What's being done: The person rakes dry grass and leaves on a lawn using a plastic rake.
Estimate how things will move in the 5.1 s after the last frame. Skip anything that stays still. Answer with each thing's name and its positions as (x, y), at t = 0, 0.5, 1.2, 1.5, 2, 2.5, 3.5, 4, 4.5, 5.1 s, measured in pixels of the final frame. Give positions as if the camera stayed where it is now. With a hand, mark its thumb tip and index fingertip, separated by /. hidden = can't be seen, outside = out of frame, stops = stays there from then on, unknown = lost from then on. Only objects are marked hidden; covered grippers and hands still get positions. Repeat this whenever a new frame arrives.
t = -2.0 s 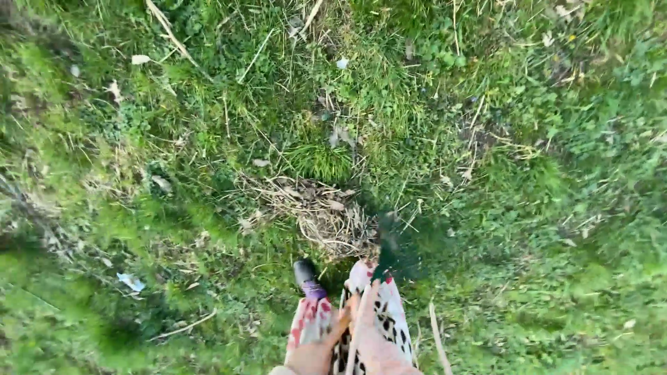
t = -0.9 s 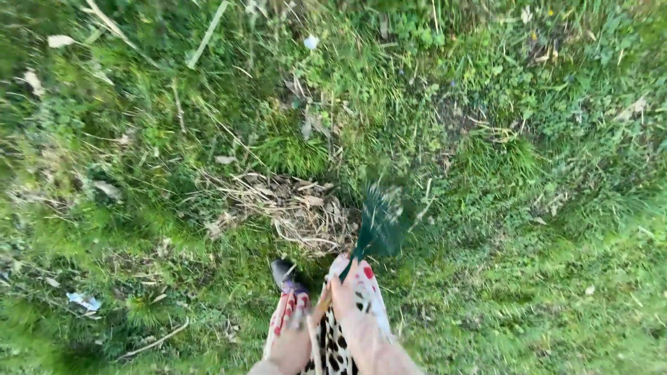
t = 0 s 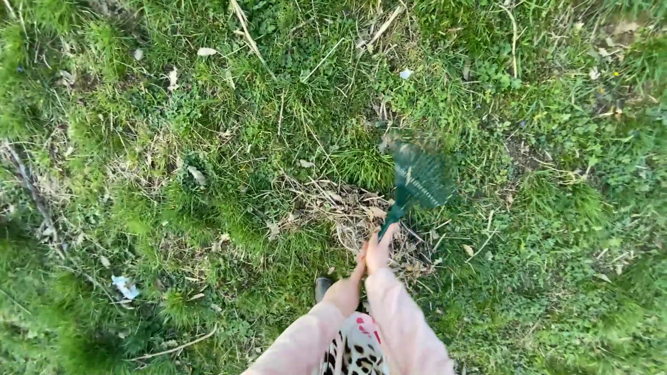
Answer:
green plastic rake with wooden handle: (396, 213) (368, 288) (353, 181) (345, 187) (309, 266) (330, 142) (321, 245) (374, 196) (363, 296) (437, 250)
pile of dry grass and leaves: (352, 221) (348, 251) (327, 231) (327, 231) (347, 249) (346, 252) (346, 252) (346, 252) (343, 255) (369, 252)
left hand: (348, 298)/(363, 256) (341, 363)/(345, 334) (321, 265)/(327, 228) (298, 274)/(313, 253) (265, 338)/(281, 299) (289, 225)/(295, 190) (275, 332)/(281, 298) (340, 269)/(344, 238) outside/(335, 354) (395, 322)/(404, 294)
right hand: (376, 238)/(394, 227) (348, 321)/(369, 306) (339, 208)/(352, 197) (327, 215)/(344, 204) (293, 290)/(314, 278) (310, 173)/(328, 160) (297, 276)/(316, 263) (352, 222)/(368, 208) (334, 331)/(353, 314) (405, 269)/(428, 261)

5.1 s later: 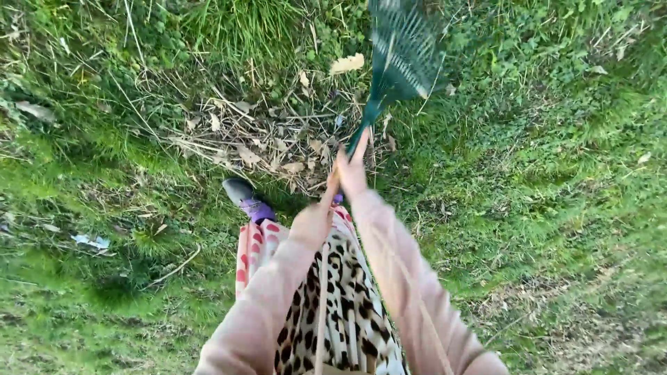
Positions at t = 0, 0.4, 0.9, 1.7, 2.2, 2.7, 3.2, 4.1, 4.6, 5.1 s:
green plastic rake with wooden handle: (373, 109) (317, 207) (432, 98) (307, 223) (279, 137) (246, 250) (193, 150) (255, 162) (263, 240) (323, 203)
pile of dry grass and leaves: (287, 141) (278, 145) (286, 152) (253, 161) (241, 164) (239, 192) (212, 217) (212, 217) (256, 203) (255, 214)
left hand: (336, 214)/(341, 179) (290, 307)/(291, 270) (363, 197)/(376, 163) (259, 304)/(269, 275) (261, 230)/(256, 198) (219, 339)/(221, 313) (202, 244)/(189, 215) (241, 246)/(234, 224) (247, 325)/(245, 296) (293, 283)/(295, 256)
right hand: (338, 147)/(366, 126) (294, 244)/(310, 229) (384, 136)/(420, 117) (272, 255)/(304, 233) (250, 181)/(277, 150) (220, 286)/(243, 267) (186, 200)/(199, 167) (230, 208)/(252, 181) (236, 282)/(254, 252) (299, 243)/(319, 216)

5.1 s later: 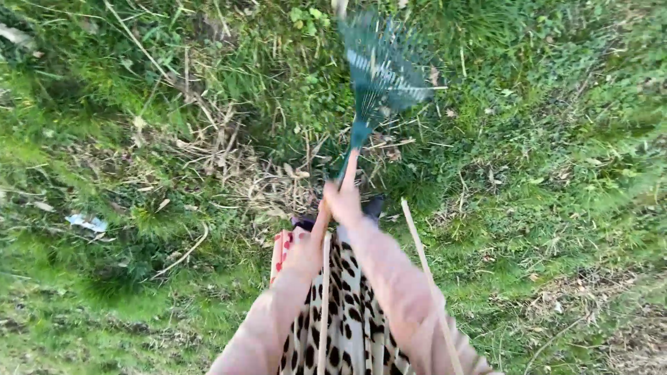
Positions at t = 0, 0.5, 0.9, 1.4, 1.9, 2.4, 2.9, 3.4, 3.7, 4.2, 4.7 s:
green plastic rake with wooden handle: (360, 132) (371, 173) (378, 234) (358, 121) (284, 256) (217, 139) (224, 252) (247, 200) (277, 163) (296, 275) (392, 168)
pile of dry grass and leaves: (271, 172) (271, 172) (271, 172) (271, 172) (270, 192) (241, 201) (273, 208) (279, 212) (279, 212) (291, 208) (281, 211)
left hand: (321, 241)/(323, 206) (340, 266)/(347, 230) (358, 340)/(353, 300) (338, 225)/(333, 191) (255, 352)/(259, 318) (218, 243)/(207, 212) (210, 343)/(208, 311) (229, 294)/(235, 274) (255, 255)/(254, 227) outside/(271, 342) (355, 253)/(359, 227)
right hand: (330, 185)/(354, 150) (349, 216)/(368, 185) (353, 281)/(374, 249) (334, 175)/(355, 137) (258, 299)/(284, 270) (203, 193)/(219, 156) (197, 296)/(213, 286) (219, 245)/(241, 215) (256, 206)/(276, 178) (275, 314)/(297, 288) (358, 209)/(388, 184)

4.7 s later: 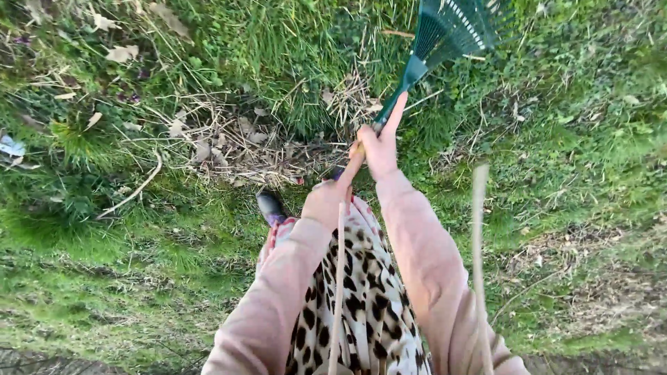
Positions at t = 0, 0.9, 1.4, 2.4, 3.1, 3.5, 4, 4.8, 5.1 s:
green plastic rake with wooden handle: (414, 71) (305, 198) (320, 178) (266, 162) (248, 233) (202, 176) (228, 246) (235, 193) (231, 198)
pile of dry grass and leaves: (266, 144) (266, 144) (266, 144) (266, 144) (266, 144) (266, 144) (247, 212) (191, 252) (191, 252)
left hand: (351, 191)/(360, 157) (266, 292)/(273, 259) (278, 257)/(287, 229) (264, 247)/(251, 220) (250, 311)/(242, 286) (230, 253)/(213, 232) (238, 314)/(231, 288) (261, 248)/(246, 225) (249, 249)/(237, 232)
right hand: (360, 130)/(405, 96) (274, 243)/(304, 210) (286, 209)/(318, 189) (250, 203)/(268, 174) (238, 272)/(249, 242) (211, 210)/(212, 182) (232, 272)/(238, 245) (235, 209)/(235, 183) (227, 217)/(231, 195)

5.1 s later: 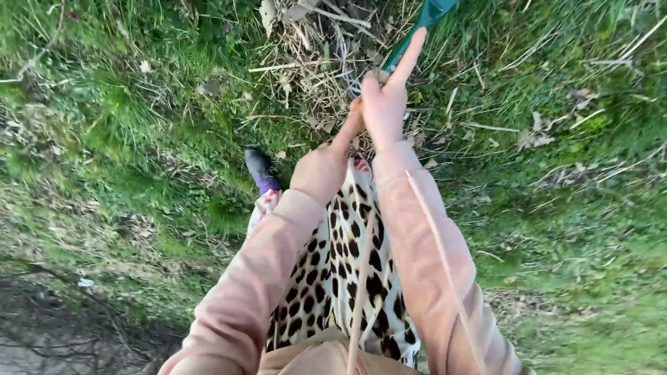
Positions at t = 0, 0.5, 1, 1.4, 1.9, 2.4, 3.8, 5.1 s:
green plastic rake with wooden handle: (409, 42) (240, 182) (388, 130) (292, 187) (386, 210) (400, 202) (331, 256) (277, 227)
pile of dry grass and leaves: (333, 73) (344, 125) (291, 129) (291, 118) (270, 154) (270, 154) (270, 154) (248, 151)
left hand: (338, 154)/(356, 111) (203, 302)/(199, 264) (315, 174)/(347, 148) (211, 266)/(237, 232) (297, 251)/(318, 237) (313, 252)/(334, 229) (286, 325)/(295, 296) (205, 287)/(225, 261)
right hand: (368, 74)/(425, 33) (198, 236)/(232, 202) (367, 130)/(417, 120) (246, 213)/(285, 197) (331, 220)/(374, 215) (353, 218)/(391, 210) (301, 283)/(324, 262) (234, 252)/(267, 236)

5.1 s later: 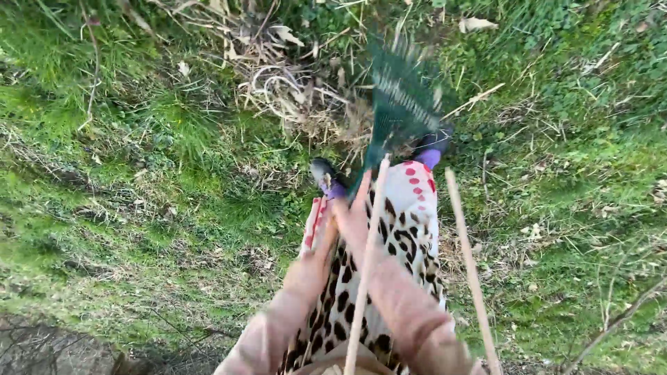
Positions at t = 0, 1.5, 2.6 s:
green plastic rake with wooden handle: (375, 152) (376, 136) (439, 161)
pile of dry grass and leaves: (307, 99) (301, 165) (301, 165)
left hand: (322, 259)/(333, 220) (329, 220)/(339, 194) (374, 244)/(396, 210)
right hand: (337, 201)/(369, 171) (338, 175)/(374, 149) (398, 200)/(433, 173)

